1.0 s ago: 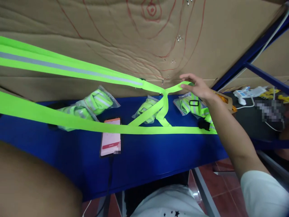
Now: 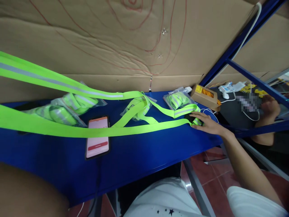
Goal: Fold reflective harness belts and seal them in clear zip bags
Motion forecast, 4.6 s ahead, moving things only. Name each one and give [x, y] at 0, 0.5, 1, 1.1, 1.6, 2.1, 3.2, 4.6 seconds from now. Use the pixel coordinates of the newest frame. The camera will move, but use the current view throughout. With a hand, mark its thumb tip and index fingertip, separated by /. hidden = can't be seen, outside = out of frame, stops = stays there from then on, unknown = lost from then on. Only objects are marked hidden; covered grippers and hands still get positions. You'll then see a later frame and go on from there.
neon green reflective harness belt: [138, 112] [138, 112] [141, 113] [146, 115] [149, 114] [151, 114] [153, 119] [146, 114]
right hand: [192, 126]/[189, 116] [205, 112]/[204, 109] [202, 94]/[202, 92] [186, 96]/[184, 97] [161, 102]/[162, 104] [150, 106]/[152, 109] [149, 108]/[147, 104] [158, 96]/[147, 89]

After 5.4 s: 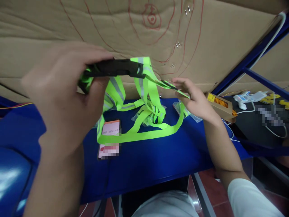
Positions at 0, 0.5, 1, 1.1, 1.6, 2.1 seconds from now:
neon green reflective harness belt: [142, 99] [151, 106] [162, 102] [160, 106] [162, 105] [157, 100]
right hand: [176, 98]/[170, 84] [162, 116]/[158, 57] [180, 97]/[171, 67] [172, 102]/[168, 68] [171, 86]/[177, 54] [165, 82]/[165, 68]

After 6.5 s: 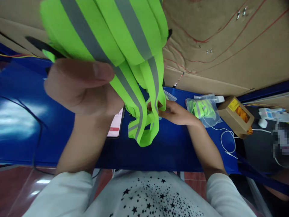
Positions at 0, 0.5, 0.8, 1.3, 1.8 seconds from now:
neon green reflective harness belt: [131, 66] [118, 60] [118, 64] [164, 108] [167, 105]
right hand: [155, 117]/[148, 108] [156, 113]/[152, 107] [159, 121]/[151, 107] [170, 113]/[163, 82] [170, 101]/[171, 81]

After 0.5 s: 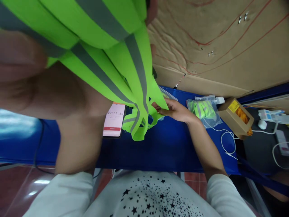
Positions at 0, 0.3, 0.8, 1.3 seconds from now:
neon green reflective harness belt: [122, 60] [122, 65] [167, 108] [169, 105]
right hand: [158, 113]/[154, 107] [161, 121]/[153, 107] [173, 113]/[167, 83] [173, 101]/[174, 81]

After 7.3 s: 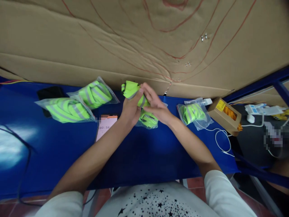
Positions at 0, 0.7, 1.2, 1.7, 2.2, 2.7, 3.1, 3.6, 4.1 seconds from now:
neon green reflective harness belt: [135, 95] [152, 98] [161, 103] [166, 113] [156, 106] [151, 98] [144, 88] [144, 89] [150, 89]
clear zip bag: [201, 118] [200, 113] [195, 88] [169, 88] [164, 90] [165, 84] [152, 64] [138, 59] [133, 61]
left hand: [144, 88]/[143, 88] [155, 96]/[155, 95] [162, 110]/[162, 97] [166, 121]/[168, 103] [164, 108]/[155, 100] [152, 93]/[146, 92] [137, 81]/[138, 85] [143, 87]/[150, 84] [146, 88]/[144, 78]
right hand: [142, 104]/[142, 82] [197, 103]/[194, 100] [196, 94]/[194, 90] [166, 101]/[166, 96] [166, 98]/[159, 99] [158, 103]/[151, 102] [146, 103]/[148, 92] [149, 102]/[152, 91] [155, 98]/[159, 84]

